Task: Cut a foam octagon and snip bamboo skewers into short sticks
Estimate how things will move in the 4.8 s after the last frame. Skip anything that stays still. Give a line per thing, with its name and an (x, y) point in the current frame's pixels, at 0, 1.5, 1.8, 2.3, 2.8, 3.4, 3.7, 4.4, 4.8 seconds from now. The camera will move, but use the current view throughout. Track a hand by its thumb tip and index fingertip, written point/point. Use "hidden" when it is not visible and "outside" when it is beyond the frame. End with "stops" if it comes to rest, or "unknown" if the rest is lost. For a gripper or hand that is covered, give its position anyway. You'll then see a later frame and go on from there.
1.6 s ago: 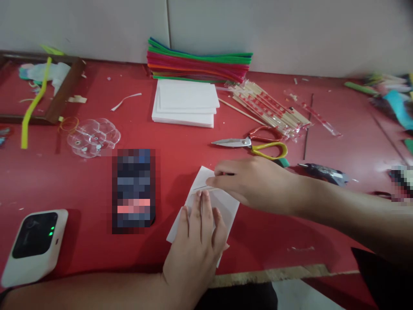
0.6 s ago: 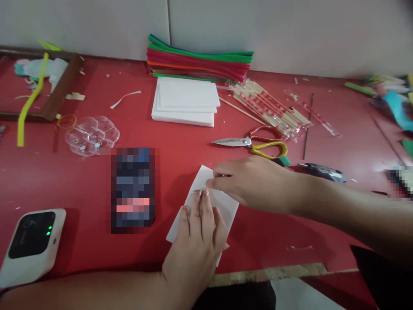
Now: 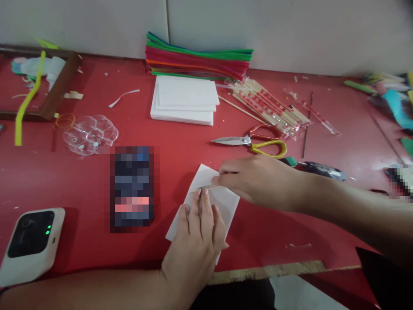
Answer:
white foam sheet: (202, 212) (202, 211) (206, 215) (216, 206) (213, 208) stops
bamboo skewer: (208, 188) (214, 186) (218, 186) (218, 187) (218, 187) (227, 186) (232, 186) stops
craft knife with green handle: (245, 175) (235, 187) (239, 188) (248, 189) (250, 190) (261, 187) (270, 193) stops
left hand: (225, 237)/(216, 207) (225, 236)/(216, 209) (224, 257)/(215, 219) (231, 242)/(223, 206) (226, 241)/(219, 210) (227, 244)/(218, 209) stops
right hand: (235, 182)/(218, 187) (229, 188)/(223, 188) (236, 190)/(233, 191) (239, 191)/(235, 191) (236, 193)/(226, 190) (242, 190)/(239, 190) (249, 191)/(245, 191) stops

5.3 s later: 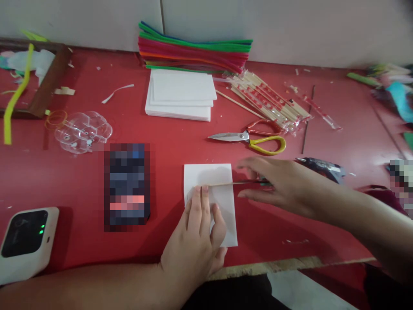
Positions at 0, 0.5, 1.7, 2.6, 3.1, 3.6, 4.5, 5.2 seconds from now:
bamboo skewer: (230, 183) (216, 187) (213, 187) (219, 187) (235, 185) (245, 186) (222, 192) (219, 185)
craft knife with green handle: (266, 182) (245, 179) (251, 181) (267, 187) (277, 191) (308, 185) (270, 196) (269, 194)
left hand: (223, 240)/(216, 206) (223, 238)/(216, 205) (224, 237)/(217, 205) (225, 236)/(218, 204) (225, 240)/(217, 205) (230, 240)/(216, 200) (217, 243)/(217, 217) (212, 219)/(216, 212)
right hand: (243, 189)/(240, 176) (225, 183)/(224, 187) (236, 186)/(228, 190) unknown

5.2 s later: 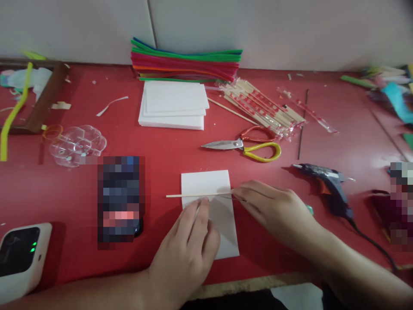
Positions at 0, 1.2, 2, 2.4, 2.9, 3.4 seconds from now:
craft knife with green handle: (263, 203) (265, 203) (276, 203) (246, 185) stops
right hand: (244, 198)/(235, 197) (245, 198)/(235, 196) (246, 199)/(236, 182) (233, 186)/(225, 190) (229, 191)/(222, 197) (233, 191)/(224, 198)

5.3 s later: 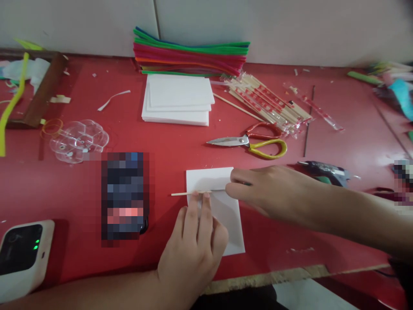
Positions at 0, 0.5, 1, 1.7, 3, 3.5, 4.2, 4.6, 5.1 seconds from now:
white foam sheet: (214, 211) (214, 211) (214, 211) (214, 216) (218, 214) (220, 217) (218, 214) (216, 219) (216, 220)
bamboo skewer: (216, 191) (216, 191) (218, 191) (240, 174) (234, 200) (236, 198) (235, 198) (237, 199) (238, 200)
craft knife with green handle: (265, 184) (268, 185) (272, 186) (289, 186) (277, 213) (278, 205) (276, 202) (282, 210) (284, 210)
left hand: (211, 226)/(213, 219) (210, 226)/(213, 221) (210, 227)/(214, 221) (204, 252)/(207, 205) (188, 222)/(196, 205) (193, 217)/(202, 212) (233, 235)/(227, 214) (228, 240)/(225, 217) (234, 242)/(225, 216)

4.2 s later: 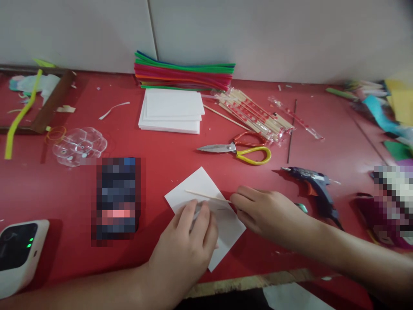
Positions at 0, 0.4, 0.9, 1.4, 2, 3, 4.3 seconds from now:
craft knife with green handle: (259, 204) (265, 212) (265, 211) (266, 212) (266, 204) (249, 197) (250, 202)
left hand: (218, 235)/(213, 215) (215, 241)/(212, 218) (220, 243)/(212, 217) (221, 244)/(213, 217) (220, 245)/(214, 215) (219, 245)/(213, 213) (220, 249)/(212, 214)
right hand: (240, 208)/(239, 211) (250, 209)/(241, 214) (251, 208)/(241, 214) (251, 208)/(241, 214) (245, 206)/(242, 207) (234, 201)/(228, 207) (238, 205)/(227, 209)

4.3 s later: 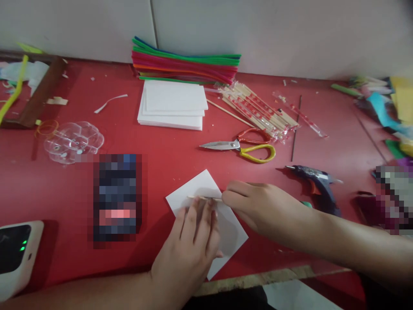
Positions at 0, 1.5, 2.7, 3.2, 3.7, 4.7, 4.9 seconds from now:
white foam sheet: (206, 221) (206, 221) (208, 222) (205, 216) (199, 221) (206, 210) (205, 213)
bamboo skewer: (218, 201) (222, 202) (253, 176) (248, 186) (235, 188) (221, 193) (221, 195)
craft knife with green handle: (255, 201) (265, 204) (289, 191) (281, 199) (268, 196) (265, 198) (260, 200)
left hand: (223, 248)/(216, 213) (226, 248)/(215, 213) (176, 232)/(201, 198) (196, 250)/(188, 200) (170, 247)/(182, 210) (213, 257)/(196, 211) (206, 240)/(195, 210)
right hand: (242, 204)/(231, 208) (251, 207)/(240, 212) (274, 188)/(276, 193) (264, 194)/(262, 195) (254, 190)/(250, 191) (235, 194)/(229, 195) (235, 196)/(233, 197)

